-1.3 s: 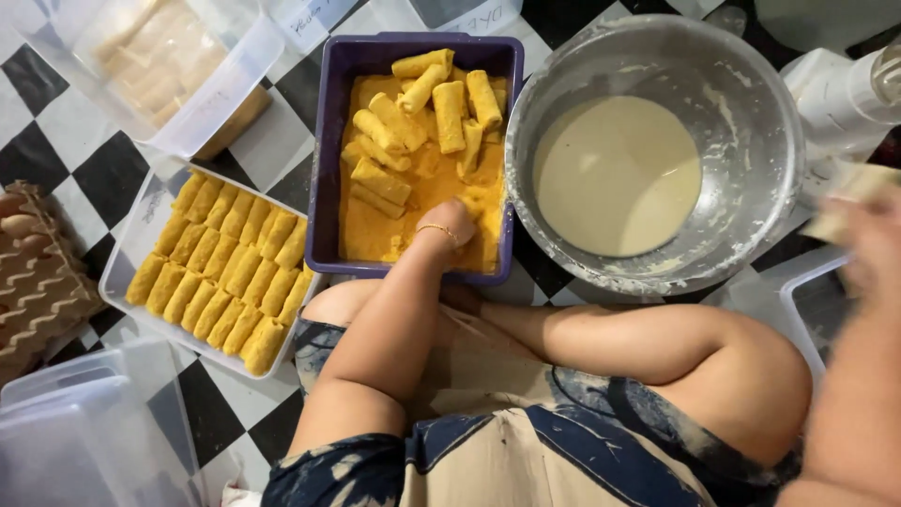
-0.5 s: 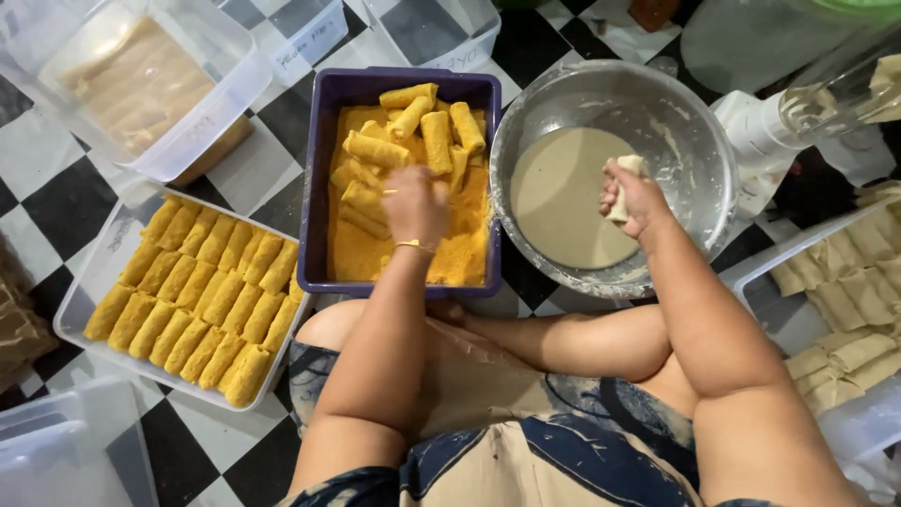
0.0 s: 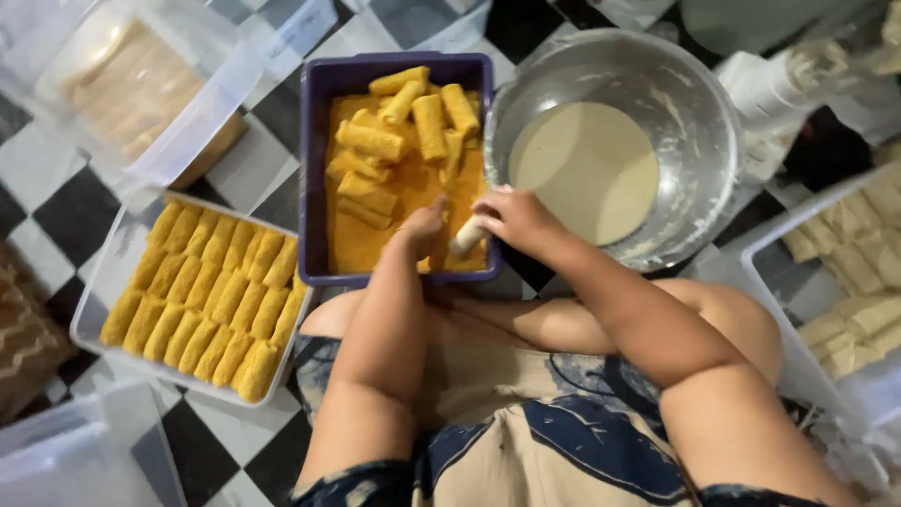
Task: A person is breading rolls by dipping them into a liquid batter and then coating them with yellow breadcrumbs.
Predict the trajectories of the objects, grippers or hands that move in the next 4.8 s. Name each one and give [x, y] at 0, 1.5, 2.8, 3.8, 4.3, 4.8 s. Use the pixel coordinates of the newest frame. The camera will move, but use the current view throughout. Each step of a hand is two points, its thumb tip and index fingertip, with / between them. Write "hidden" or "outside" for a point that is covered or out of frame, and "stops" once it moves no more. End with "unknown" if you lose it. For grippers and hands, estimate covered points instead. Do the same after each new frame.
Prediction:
breaded roll: [470, 234] [438, 212] [406, 119] stops
breaded roll: hidden hidden [456, 239] [434, 209] [431, 215] [312, 186]
left hand: [453, 210]/[442, 207] [446, 223]/[433, 215] [430, 206]/[426, 234] [431, 209]/[428, 197] [437, 236]/[428, 209] [336, 181]/[300, 189]
right hand: [480, 223]/[476, 212] [795, 182]/[795, 158] [464, 229]/[460, 219] unknown

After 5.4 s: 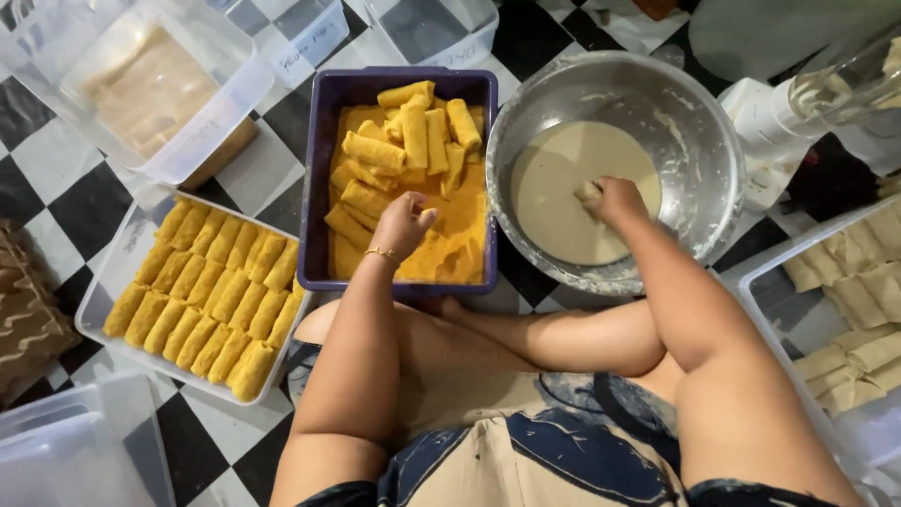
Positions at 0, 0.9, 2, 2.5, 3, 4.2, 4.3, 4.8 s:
breaded roll: [588, 193] [620, 178] [443, 224] [441, 223] [460, 221] hidden hidden hidden
breaded roll: hidden hidden hidden hidden [802, 203] [619, 163] [615, 161] [625, 162]
left hand: [436, 217]/[423, 203] [472, 246]/[458, 210] [446, 225]/[422, 219] [436, 206]/[434, 212] [458, 240]/[445, 227] [408, 170]/[382, 160] stops
right hand: [585, 207]/[594, 188] [594, 182]/[609, 161] [827, 225]/[828, 211] unknown

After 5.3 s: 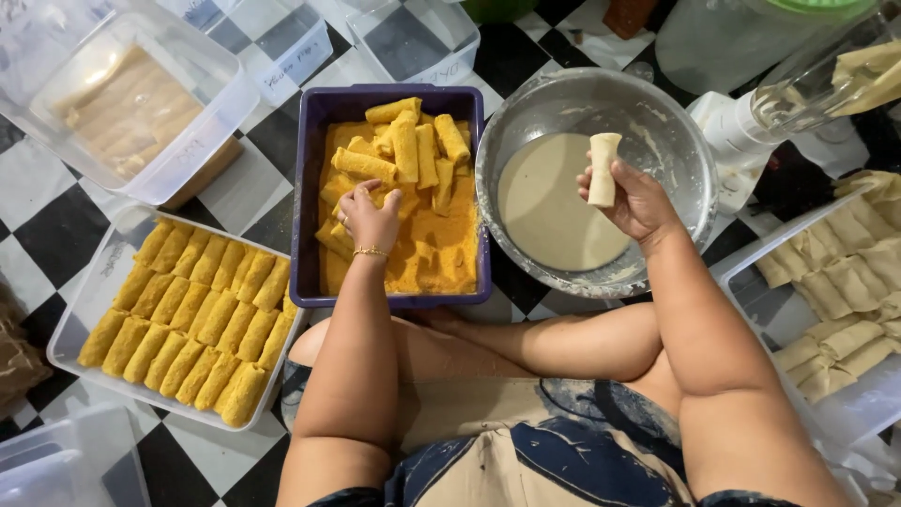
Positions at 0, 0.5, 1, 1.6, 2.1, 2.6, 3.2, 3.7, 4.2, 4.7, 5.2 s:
breaded roll: [602, 169] [603, 190] [606, 186] [603, 184] [629, 183] [465, 262] [448, 251] [440, 232] [450, 248] [441, 244] [350, 182]
breaded roll: hidden hidden hidden hidden hidden hidden hidden hidden hidden [573, 206] [597, 186]
left hand: [399, 191]/[380, 184] [397, 192]/[380, 187] [417, 197]/[409, 188] [458, 242]/[451, 229] [453, 246]/[439, 233] [443, 224]/[437, 241] [453, 235]/[429, 232] [423, 209]/[425, 218] [441, 263]/[446, 235] [444, 260]/[435, 253] [376, 192]/[354, 191]
right hand: [618, 160]/[594, 155] [626, 149]/[585, 173] [628, 152]/[588, 165] [613, 160]/[601, 165] [634, 151]/[611, 165] [468, 262]/[458, 249] [817, 285]/[818, 281] unknown

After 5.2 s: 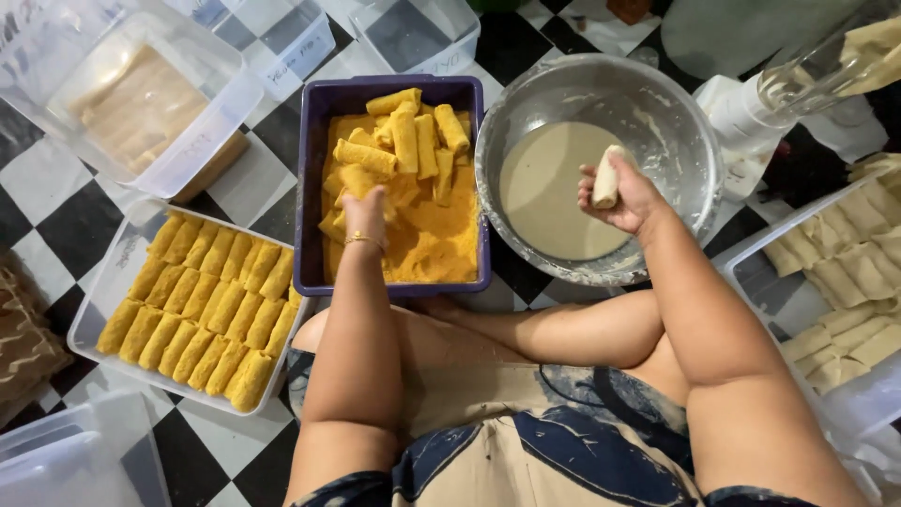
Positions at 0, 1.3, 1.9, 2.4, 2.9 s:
breaded roll: [359, 180] hidden hidden [376, 221] [376, 221]
breaded roll: [608, 176] [464, 236] [436, 232] [463, 232] [351, 182]
breaded roll: hidden hidden hidden [792, 239] [589, 202]
left hand: [385, 189]/[364, 189] [473, 253]/[458, 243] [437, 212]/[447, 217] [457, 258]/[454, 233] [430, 261]/[420, 255]
right hand: [603, 162]/[588, 168] [559, 201]/[559, 194] [794, 341]/[832, 345] [801, 209]/[785, 192] [587, 213]/[593, 198]

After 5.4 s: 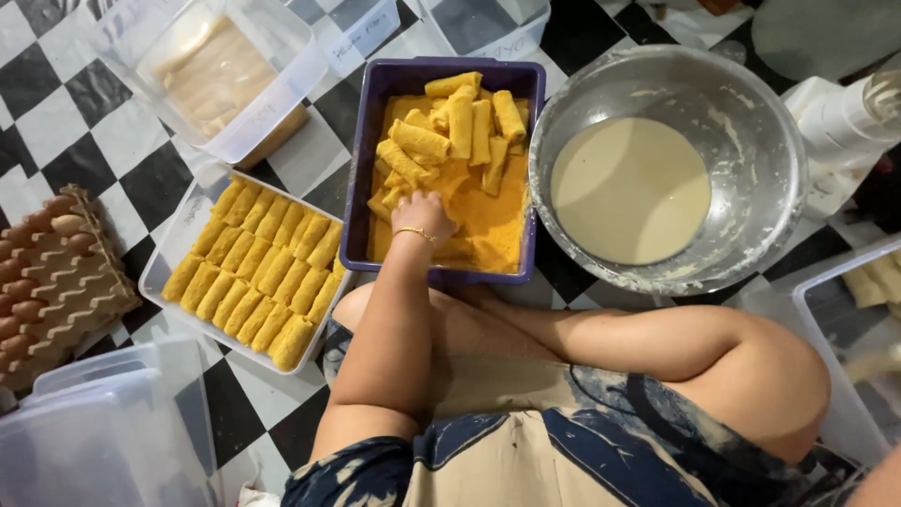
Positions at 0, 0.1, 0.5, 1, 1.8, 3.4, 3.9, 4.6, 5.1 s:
breaded roll: hidden hidden [656, 181] [638, 176] [650, 175] [486, 205] [491, 221] [493, 205] [486, 217]
breaded roll: hidden hidden hidden hidden hidden hidden hidden [766, 135] [648, 181]
left hand: [453, 225]/[434, 206] [468, 214]/[449, 197] [487, 209]/[472, 192] [493, 210]/[477, 192] [504, 219]/[498, 211] [479, 216]/[467, 210] [488, 207]/[477, 217] [507, 209]/[483, 205] [469, 187]/[479, 199]

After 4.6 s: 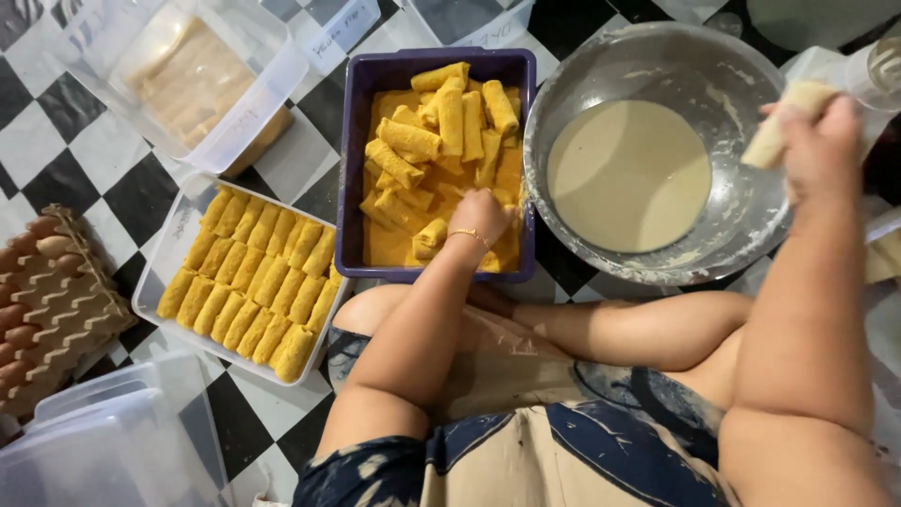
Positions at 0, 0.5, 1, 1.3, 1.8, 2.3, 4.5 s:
breaded roll: [500, 208] [493, 220] [492, 223] [500, 211] [442, 201] stops
breaded roll: [786, 123] [659, 172] [676, 159] [671, 163] [670, 135] [523, 213] [388, 191]
left hand: [514, 210]/[490, 207] [474, 190]/[486, 201] [483, 250]/[487, 246] [507, 227]/[492, 214] [511, 226]/[507, 192] [508, 174]/[535, 200] [433, 191]/[396, 174]
right hand: [794, 116]/[808, 95] [653, 193]/[665, 171] [682, 131]/[655, 145] [674, 120]/[653, 151] [660, 158]/[665, 113] [539, 193]/[534, 189] [886, 166]/[882, 146]

